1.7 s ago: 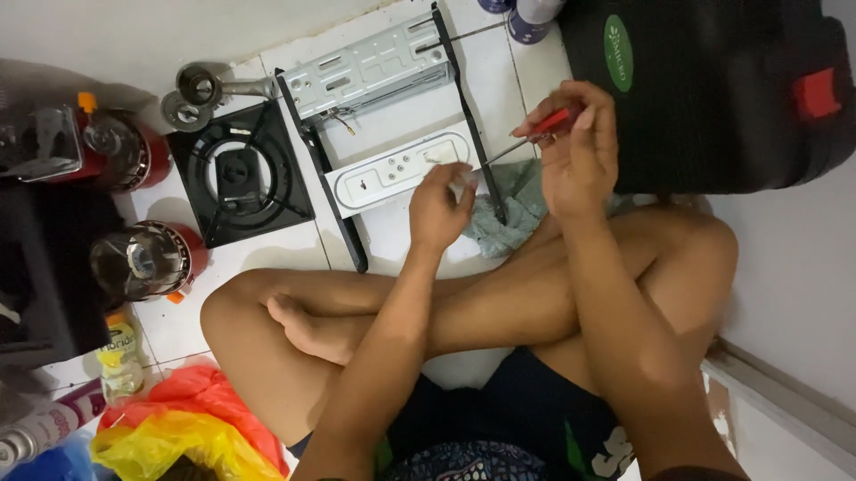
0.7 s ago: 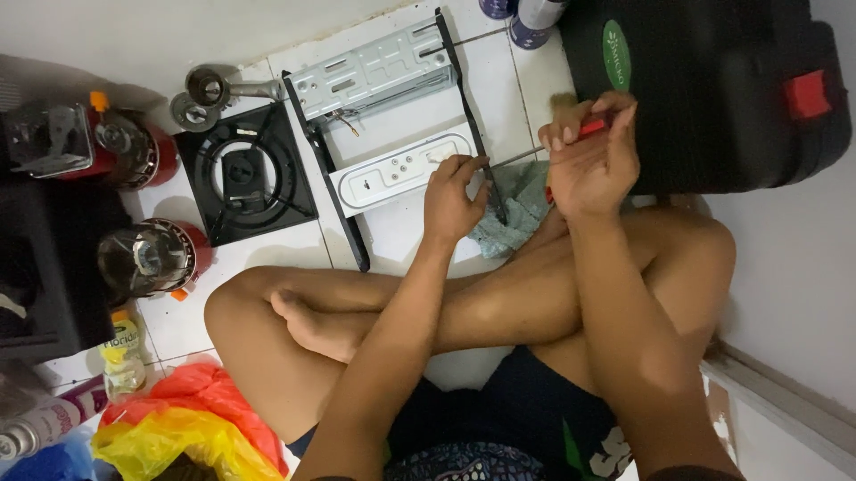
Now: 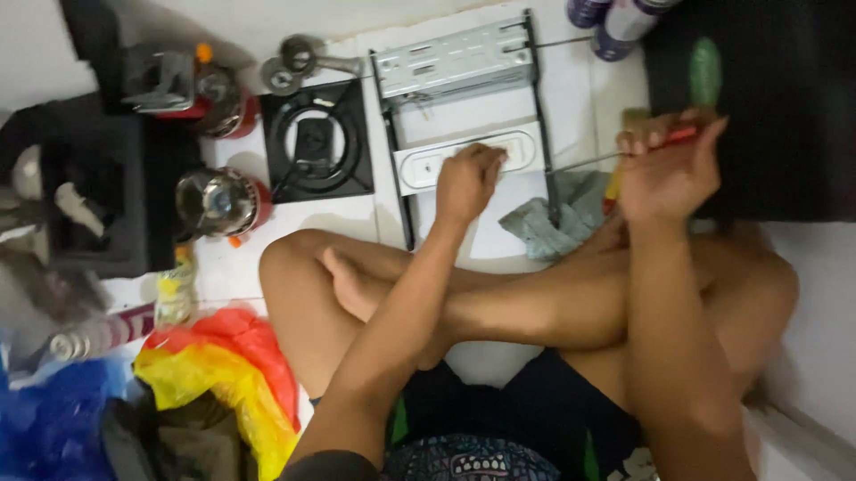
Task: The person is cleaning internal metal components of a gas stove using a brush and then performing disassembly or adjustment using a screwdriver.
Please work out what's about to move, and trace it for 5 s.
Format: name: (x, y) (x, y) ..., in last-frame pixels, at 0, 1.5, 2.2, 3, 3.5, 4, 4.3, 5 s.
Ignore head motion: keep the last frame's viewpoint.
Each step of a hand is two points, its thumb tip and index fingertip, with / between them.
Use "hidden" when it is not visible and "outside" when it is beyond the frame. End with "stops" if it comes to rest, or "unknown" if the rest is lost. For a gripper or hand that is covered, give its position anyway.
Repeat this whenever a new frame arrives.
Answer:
red-handled screwdriver: (635, 148) (639, 142) (611, 75) (584, 65) (573, 60) (569, 60) (580, 60) (566, 70)
left hand: (501, 157)/(505, 153) (346, 132)/(348, 138) (528, 127)/(529, 111) (528, 136)/(534, 124) stops
right hand: (718, 123)/(683, 121) (696, 113)/(677, 109) (641, 47)/(625, 54) (605, 47)/(599, 51) (596, 42)/(573, 51) (580, 51)/(560, 58) (608, 51)/(609, 47) (573, 68)/(579, 64)

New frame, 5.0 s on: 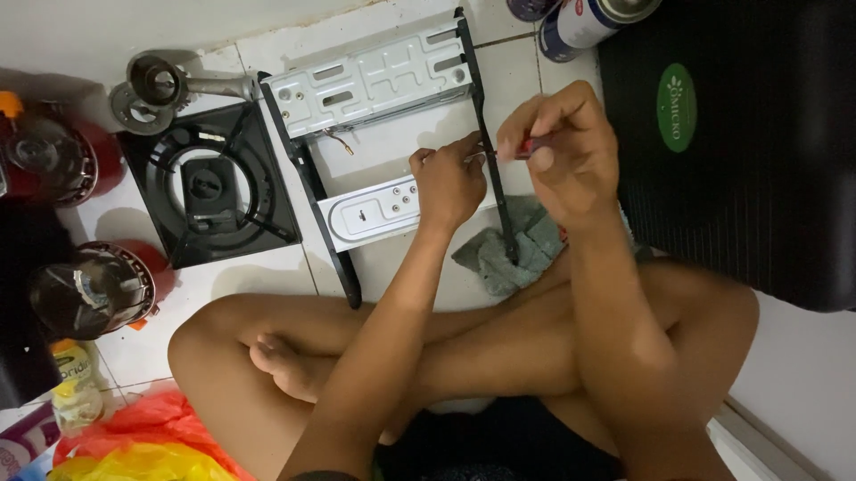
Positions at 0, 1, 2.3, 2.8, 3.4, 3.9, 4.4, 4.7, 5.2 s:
red-handled screwdriver: (527, 147) (543, 135) (547, 133) (547, 132) (579, 135) (522, 148) (505, 151) (506, 151) (513, 154)
left hand: (472, 158)/(483, 139) (466, 164)/(481, 131) (488, 160)/(489, 154) stops
right hand: (538, 154)/(542, 134) (608, 98)/(572, 111) (611, 119)/(563, 103) (598, 106)/(561, 90) (527, 126)/(547, 129) (511, 143)/(509, 145) (496, 150)/(500, 149) (494, 148)/(503, 151) (491, 150)/(492, 151)

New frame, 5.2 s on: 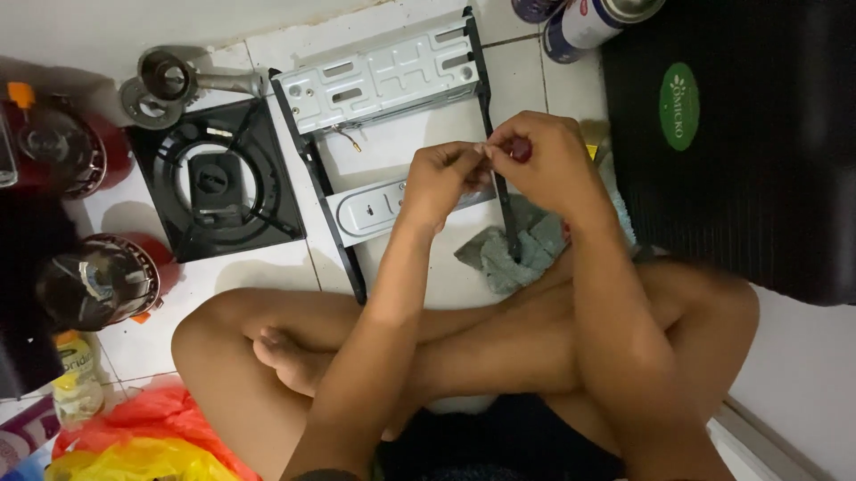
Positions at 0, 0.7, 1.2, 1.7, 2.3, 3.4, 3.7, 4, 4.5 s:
red-handled screwdriver: (518, 151) (550, 173) (571, 193) (621, 207) (452, 246) (305, 206) (302, 207) (299, 208) (319, 217)
left hand: (481, 149)/(491, 151) (329, 155)/(348, 147) (267, 179)/(266, 180) (270, 178)/(270, 194) (355, 260)/(369, 246) (324, 195)/(321, 190) stops
right hand: (496, 147)/(497, 147) (515, 177)/(505, 158) (588, 149)/(572, 140) (753, 223)/(664, 197) (453, 243)/(467, 228) (296, 204)/(307, 190) (292, 205)/(304, 191) (291, 208)/(298, 195) (312, 220)/(314, 218)

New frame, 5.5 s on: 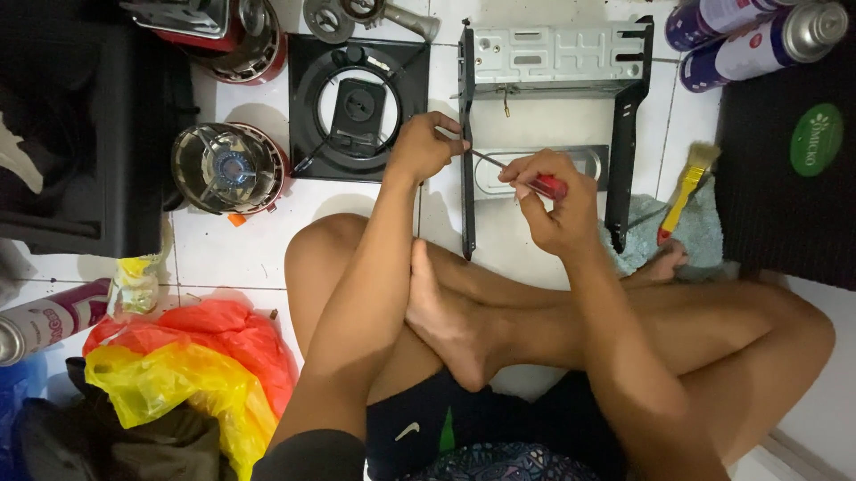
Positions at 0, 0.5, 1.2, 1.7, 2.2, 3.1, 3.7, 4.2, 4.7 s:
red-handled screwdriver: (524, 176) (525, 202) (506, 136) (488, 145) (514, 145) (515, 131) (502, 126) (492, 128) (488, 124)
left hand: (467, 144)/(457, 133) (465, 145)/(457, 132) (467, 146)/(458, 133) (463, 146)/(457, 131) (460, 133)/(465, 141) (462, 118)/(463, 132) stops
right hand: (518, 181)/(522, 182) (518, 206)/(521, 209) (516, 112)/(526, 124) (494, 145)/(475, 134) (511, 141)/(536, 128) (528, 127)/(521, 118) (537, 89)/(525, 104) (517, 104)/(497, 109) (505, 110)/(499, 107)

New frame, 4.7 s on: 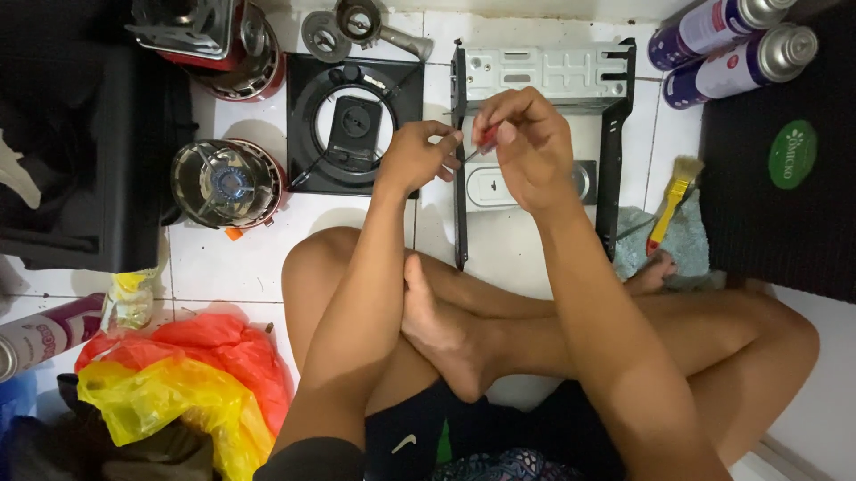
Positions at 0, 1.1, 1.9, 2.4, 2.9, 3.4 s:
red-handled screwdriver: (486, 140) (487, 144) (486, 147) (497, 131) (497, 142) (565, 166)
left hand: (459, 135)/(458, 140) (458, 134)/(459, 138) (458, 135)/(461, 153) (450, 167)/(465, 163) (453, 168)/(464, 162) (450, 168)/(445, 178)
right hand: (502, 128)/(496, 124) (488, 125)/(515, 116) (488, 134)/(509, 128) (538, 77)/(522, 83) (498, 119)/(522, 112) (594, 138)/(614, 136)

